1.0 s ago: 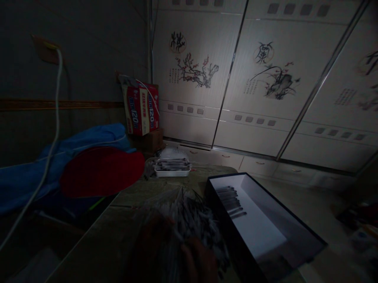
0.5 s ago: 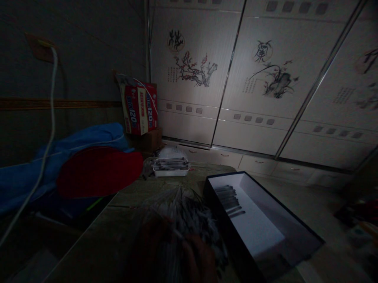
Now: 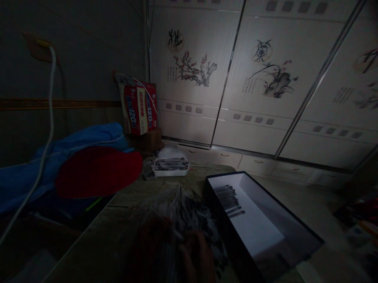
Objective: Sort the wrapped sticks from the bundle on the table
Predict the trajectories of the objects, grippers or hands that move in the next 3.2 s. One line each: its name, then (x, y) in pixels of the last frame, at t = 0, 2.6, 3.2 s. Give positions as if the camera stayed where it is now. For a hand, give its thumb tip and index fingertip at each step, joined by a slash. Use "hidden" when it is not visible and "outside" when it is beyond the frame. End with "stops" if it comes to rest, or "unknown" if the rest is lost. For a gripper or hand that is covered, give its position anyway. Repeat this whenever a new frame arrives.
thin white wrapped stick: (178, 234) (136, 205) hidden
right hand: (185, 244)/(183, 240) (202, 230)/(197, 230) (208, 224)/(204, 219)

